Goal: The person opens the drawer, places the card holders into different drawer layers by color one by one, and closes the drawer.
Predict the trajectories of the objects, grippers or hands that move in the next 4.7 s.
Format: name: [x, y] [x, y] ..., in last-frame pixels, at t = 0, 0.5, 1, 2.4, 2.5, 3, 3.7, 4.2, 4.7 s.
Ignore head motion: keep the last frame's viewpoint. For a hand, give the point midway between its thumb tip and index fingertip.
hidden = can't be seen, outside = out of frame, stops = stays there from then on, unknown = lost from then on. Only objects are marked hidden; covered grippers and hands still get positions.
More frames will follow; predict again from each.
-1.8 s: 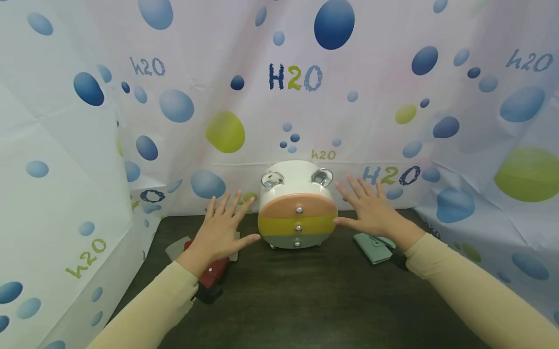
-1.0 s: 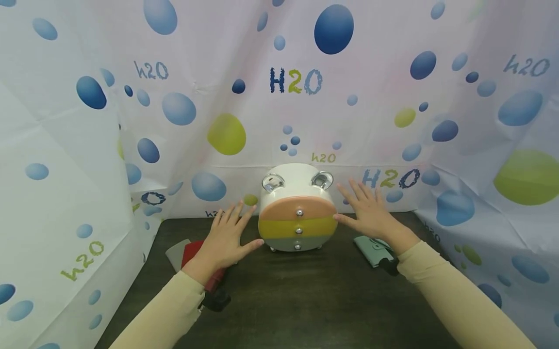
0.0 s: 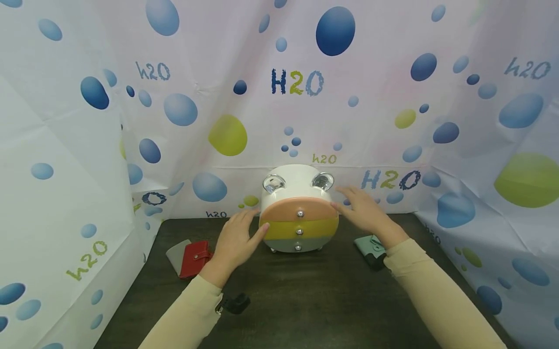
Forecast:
left hand: [264, 218] [271, 216] [279, 215] [300, 218] [301, 218] [300, 219] [299, 220] [298, 222] [297, 224]
right hand: [333, 196] [331, 191] [328, 190] [325, 188] unknown

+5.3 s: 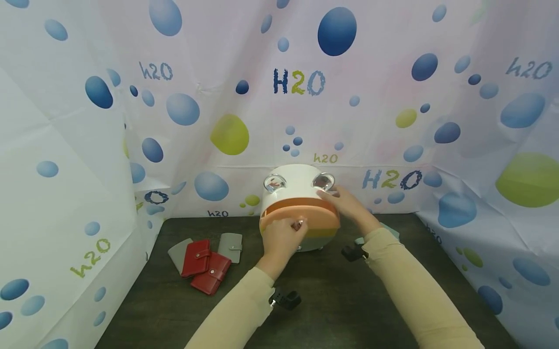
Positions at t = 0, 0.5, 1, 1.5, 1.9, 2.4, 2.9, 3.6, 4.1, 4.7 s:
orange drawer with silver knob: [300, 215] [300, 218] [300, 220] [301, 223] [302, 225] stops
left hand: [299, 229] [298, 233] [299, 235] [300, 240] [302, 244] [303, 247] [303, 249] [293, 259] [278, 265] [254, 263]

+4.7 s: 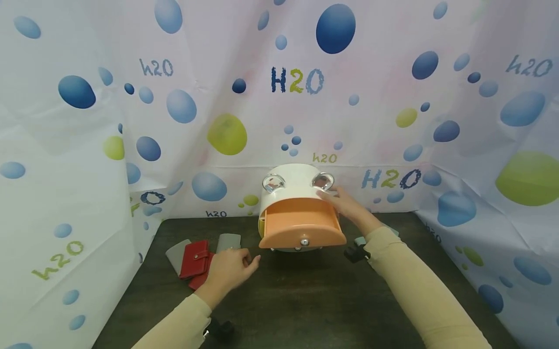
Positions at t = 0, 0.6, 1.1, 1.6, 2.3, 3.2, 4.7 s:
red card holder: [195, 259] [195, 259] [195, 259] [195, 259] [194, 251] [198, 247] [198, 241]
left hand: [252, 264] [234, 255] [218, 242] [205, 240] [200, 251] stops

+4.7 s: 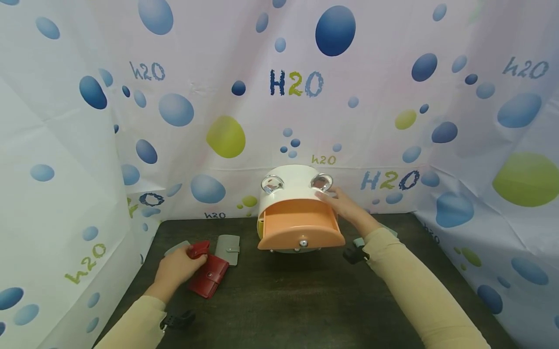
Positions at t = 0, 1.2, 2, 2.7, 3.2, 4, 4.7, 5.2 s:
red card holder: [197, 251] [219, 219] [241, 204] [264, 195] [279, 197] [292, 200] [297, 203] [301, 222]
left hand: [196, 254] [217, 221] [241, 207] [266, 198] [281, 201] [293, 204] [298, 209] [299, 208]

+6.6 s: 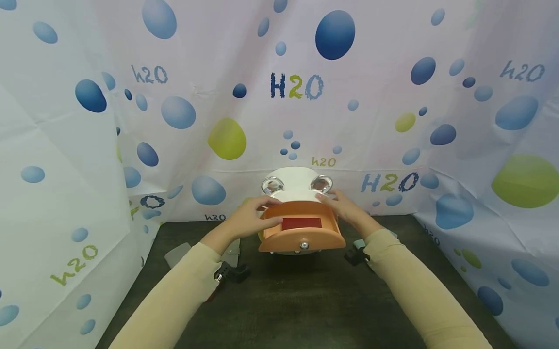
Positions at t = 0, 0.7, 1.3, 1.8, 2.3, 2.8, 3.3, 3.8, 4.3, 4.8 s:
red card holder: [214, 290] [214, 290] [214, 290] [214, 290] [214, 290] [214, 290] [213, 276] stops
left hand: [281, 213] [253, 221] [236, 230] [228, 238] [221, 247] [214, 256] [213, 265] [213, 268] [214, 271] [212, 273]

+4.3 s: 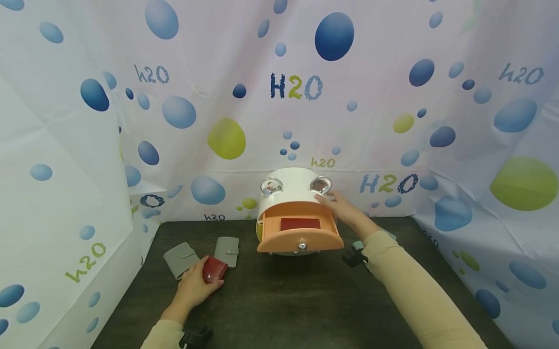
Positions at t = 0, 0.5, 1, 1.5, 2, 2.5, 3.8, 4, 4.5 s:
red card holder: [211, 272] [212, 272] [212, 273] [210, 273] [209, 274] [208, 273] [218, 259] [220, 255] [226, 242]
left hand: [212, 270] [210, 272] [209, 274] [207, 275] [206, 276] [207, 275] [216, 261] [219, 257] [224, 243]

